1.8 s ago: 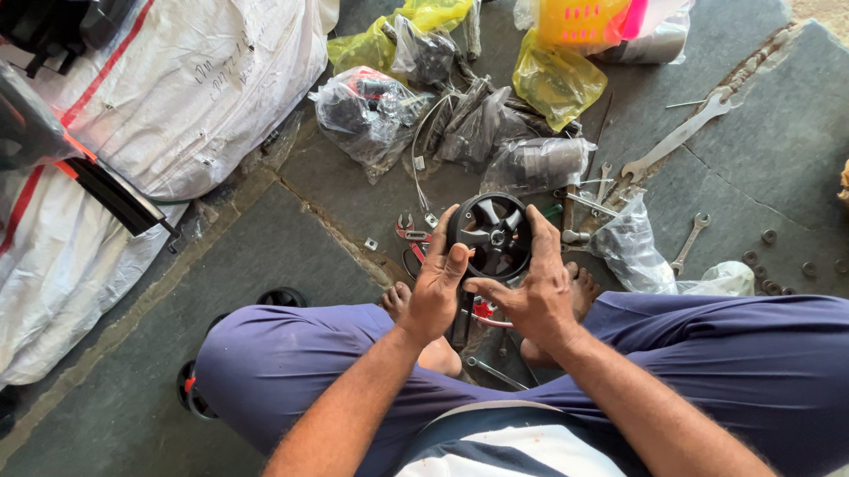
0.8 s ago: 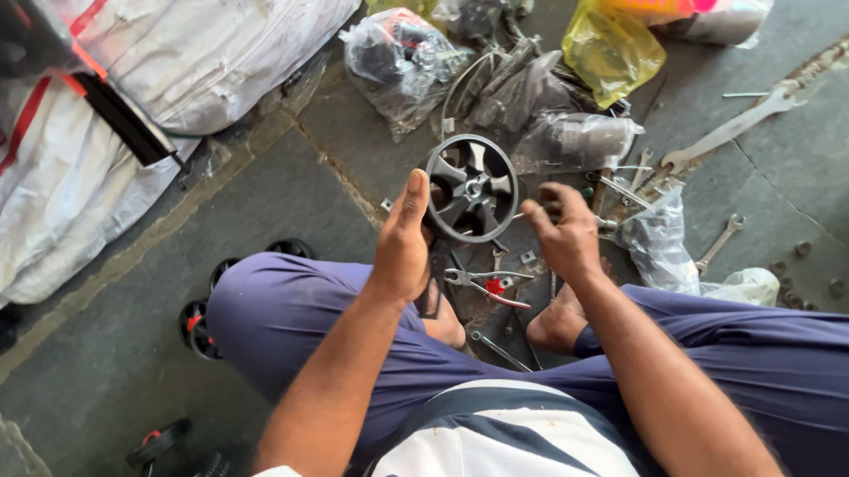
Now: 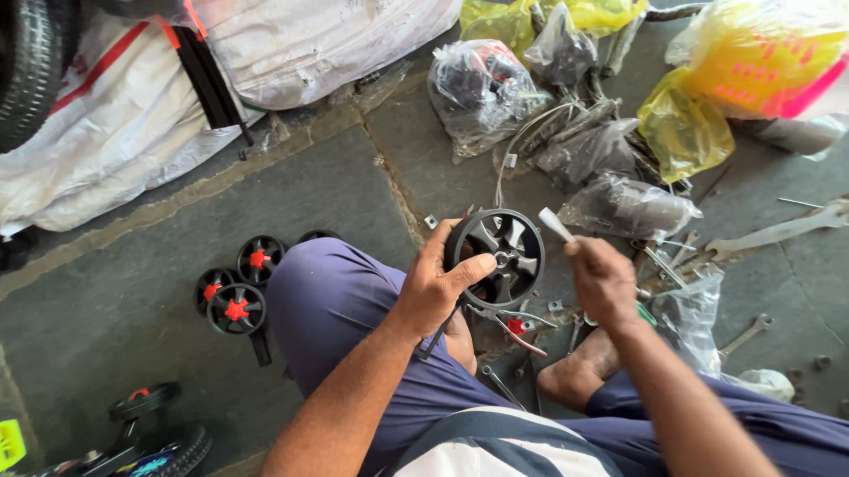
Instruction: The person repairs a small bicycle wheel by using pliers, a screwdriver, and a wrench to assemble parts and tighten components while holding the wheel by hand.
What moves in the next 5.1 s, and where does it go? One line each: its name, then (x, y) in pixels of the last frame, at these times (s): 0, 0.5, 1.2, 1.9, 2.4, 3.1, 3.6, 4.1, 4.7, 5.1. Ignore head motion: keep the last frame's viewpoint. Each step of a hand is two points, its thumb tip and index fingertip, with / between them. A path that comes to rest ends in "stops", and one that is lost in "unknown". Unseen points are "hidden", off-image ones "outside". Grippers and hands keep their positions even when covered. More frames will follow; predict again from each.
black training wheel with bracket: (496, 258) (505, 266) (506, 269) (512, 281) (517, 283) (514, 276) (512, 276) (513, 282) (515, 283) (523, 301)
green-handled screwdriver: (604, 273) (731, 322) (712, 324) (716, 387) (720, 357) (748, 372) (748, 381) (745, 366) (725, 384) (757, 392)
left hand: (487, 262)/(485, 235) (502, 269)/(492, 243) (503, 273)/(494, 248) (525, 317)/(498, 250) (523, 313)/(504, 253) (519, 303)/(505, 251) (505, 287)/(504, 248) (510, 293)/(506, 263) (503, 291)/(503, 250) (495, 300)/(508, 265)
right hand: (569, 249)/(569, 242) (625, 302)/(589, 258) (598, 297)/(559, 260) (554, 300)/(574, 310) (574, 300)/(575, 289) (583, 317)/(557, 275) (588, 303)/(561, 271) (575, 308)/(562, 284) (555, 312)/(570, 289) (573, 296)/(575, 279)

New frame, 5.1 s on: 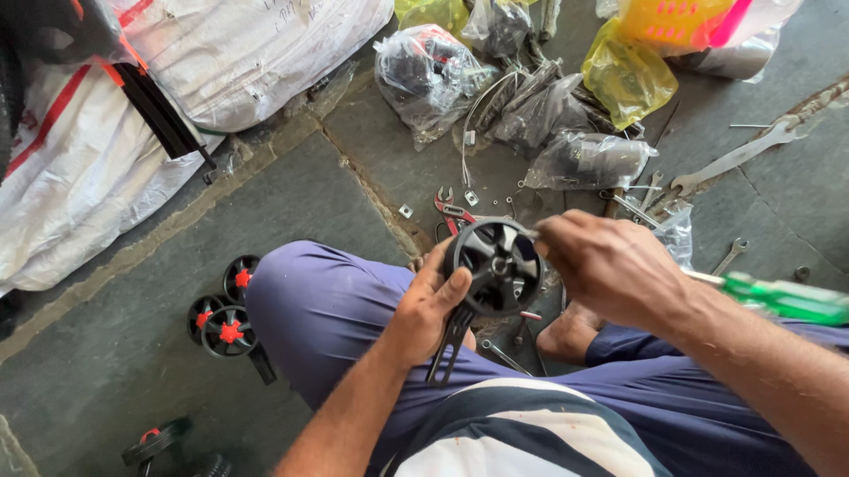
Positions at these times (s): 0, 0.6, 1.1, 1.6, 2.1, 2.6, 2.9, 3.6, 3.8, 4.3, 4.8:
black training wheel with bracket: (495, 266) (496, 284) (478, 243) (466, 228) (464, 226) (476, 240) (479, 248) (469, 226) (472, 231) (478, 277) (412, 322)
green-handled screwdriver: (690, 274) (592, 293) (596, 257) (583, 254) (583, 254) (583, 254) (583, 254) (583, 254) (583, 254) (583, 254) (560, 270)
steel pliers with worn red grip: (524, 313) (524, 313) (524, 313) (524, 313) (496, 301) (556, 265) (578, 271) (592, 226) (549, 250) (502, 221) (502, 221)
left hand: (467, 269)/(475, 236) (463, 286)/(476, 252) (445, 242)/(465, 231) (437, 234)/(452, 221) (441, 237)/(452, 228) (464, 258)/(467, 237) (466, 263)/(469, 238) (457, 244)/(456, 217) (459, 246)/(454, 216) (463, 296)/(449, 248) (411, 340)/(387, 286)
right hand: (540, 251)/(540, 236) (521, 266)/(506, 241) (533, 263)/(527, 253) (505, 297)/(497, 272) (487, 304)/(509, 311) (578, 320)/(562, 301) (590, 329)/(597, 330) (617, 269)/(627, 256) (543, 275)/(560, 268) (529, 284)/(534, 281) (540, 279)/(539, 275)

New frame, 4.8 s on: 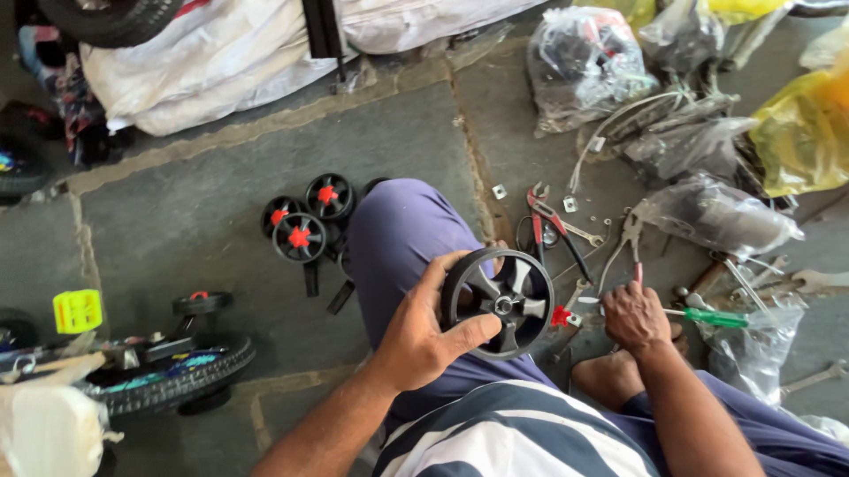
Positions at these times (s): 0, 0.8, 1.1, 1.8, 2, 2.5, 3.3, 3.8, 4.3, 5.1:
black training wheel with bracket: (499, 303) (497, 296) (499, 297) (500, 298) (502, 301) (510, 318) (510, 321) stops
green-handled screwdriver: (663, 311) (652, 387) (629, 381) (646, 354) (704, 352) outside outside outside outside outside
left hand: (493, 320)/(484, 258) (506, 317)/(474, 255) (510, 321)/(475, 258) (512, 325)/(476, 258) (512, 325)/(478, 258) (509, 326)/(485, 263) (524, 347)/(494, 281) (506, 331)/(493, 289) (506, 338)/(488, 305) (511, 343)/(493, 306)
right hand: (613, 309)/(614, 305) (579, 326)/(573, 299) (557, 313)/(554, 295) (562, 318)/(572, 313) (562, 317)/(572, 315) (558, 336)/(556, 327) (538, 357)/(558, 348) (571, 350)/(571, 343) (559, 358)/(562, 358) (562, 354)/(567, 357)

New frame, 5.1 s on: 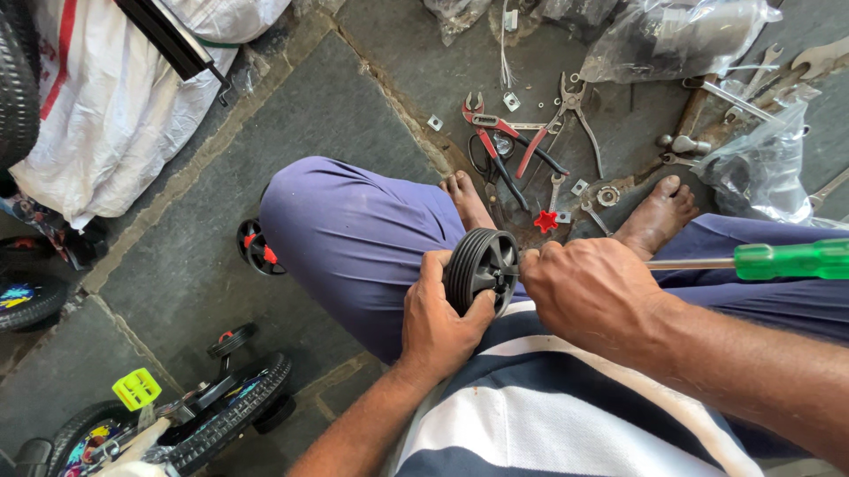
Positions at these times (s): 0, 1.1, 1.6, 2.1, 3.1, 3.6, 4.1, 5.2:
green-handled screwdriver: (690, 264) (672, 310) (682, 300) (689, 263) (688, 289) (708, 308) (697, 309) (644, 192)
left hand: (489, 291)/(459, 261) (509, 299)/(474, 263) (507, 297)/(472, 261) (505, 297)/(470, 263) (502, 302)/(463, 256) (505, 301)/(474, 268) (503, 298)/(473, 267) (476, 291)/(456, 250)
right hand: (548, 280)/(558, 279) (490, 312)/(533, 284) (485, 316)/(535, 291) (495, 315)/(539, 285) (529, 293)/(546, 289) (542, 285)/(545, 281) (520, 286)/(535, 281) (565, 222)/(556, 205)

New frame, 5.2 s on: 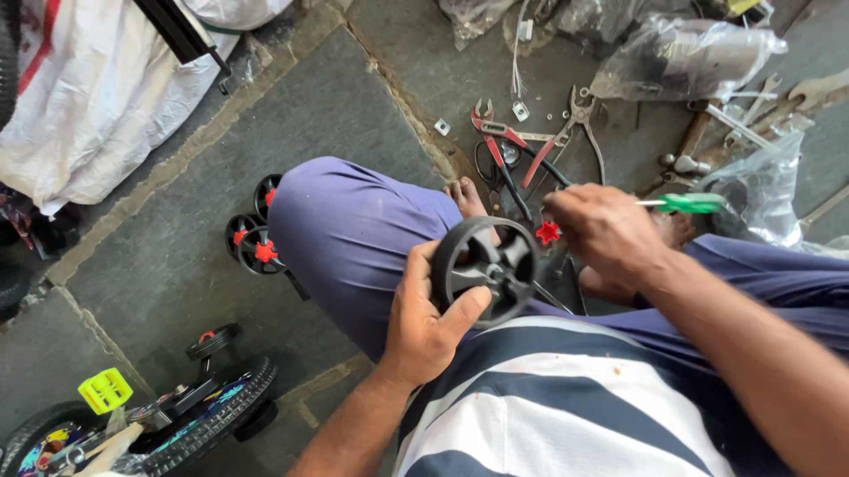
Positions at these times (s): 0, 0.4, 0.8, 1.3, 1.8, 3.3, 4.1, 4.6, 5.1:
black training wheel with bracket: (487, 272) (483, 149) (523, 121) (515, 116) (557, 143) (555, 152) (563, 152) (567, 159) (568, 159)
green-handled screwdriver: (639, 203) (613, 217) stops
steel pliers with worn red grip: (574, 131) (574, 131) (574, 131) (589, 133) (685, 107) (750, 213) hidden hidden hidden
left hand: (481, 291)/(461, 248) (471, 159)/(452, 134) (485, 106)/(488, 104) (483, 102)/(486, 101) (521, 161)/(530, 107) (497, 161)/(542, 125) (538, 198)/(554, 136) (554, 209)/(560, 134) (550, 201)/(563, 146)
right hand: (561, 228)/(554, 210) (538, 259)/(540, 258) (553, 159)/(580, 138) (590, 156)/(586, 158) (666, 121)/(650, 99) (642, 196)/(657, 175) (683, 281)/(689, 212) (704, 276)/(700, 195) (728, 273)/(712, 198)

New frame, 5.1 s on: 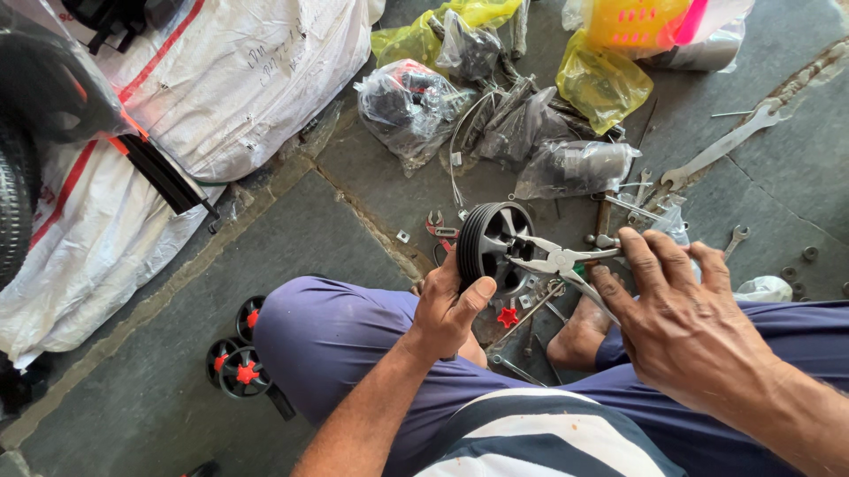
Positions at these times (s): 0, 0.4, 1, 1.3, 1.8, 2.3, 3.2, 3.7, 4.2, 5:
black training wheel with bracket: (496, 248) (494, 250) (495, 251) (484, 239) (488, 248) (486, 247) (472, 250) (478, 251) (484, 260) (479, 320)
green-handled screwdriver: (550, 293) (550, 293) (550, 293) (550, 293) (550, 293) (543, 284) (574, 252) (626, 297) (622, 310) (643, 313)
steel pliers with worn red grip: (590, 269) (593, 267) (589, 271) (579, 270) (542, 251) (527, 263) stops
left hand: (490, 280)/(491, 240) (494, 284)/(491, 251) (492, 283)/(488, 241) (474, 269)/(478, 225) (466, 257)/(471, 233) (483, 261)/(474, 236) (481, 264)/(460, 233) (494, 269)/(459, 236) (500, 284)/(458, 237) (492, 338)/(452, 283)
right hand: (632, 316)/(602, 263) (644, 313)/(598, 258) (643, 321)/(597, 261) (610, 333)/(585, 268) (542, 286)/(543, 268) (510, 310)/(495, 293) (553, 254)/(547, 234) (524, 268)/(521, 253) (519, 273)/(519, 268) (507, 327)/(509, 323)

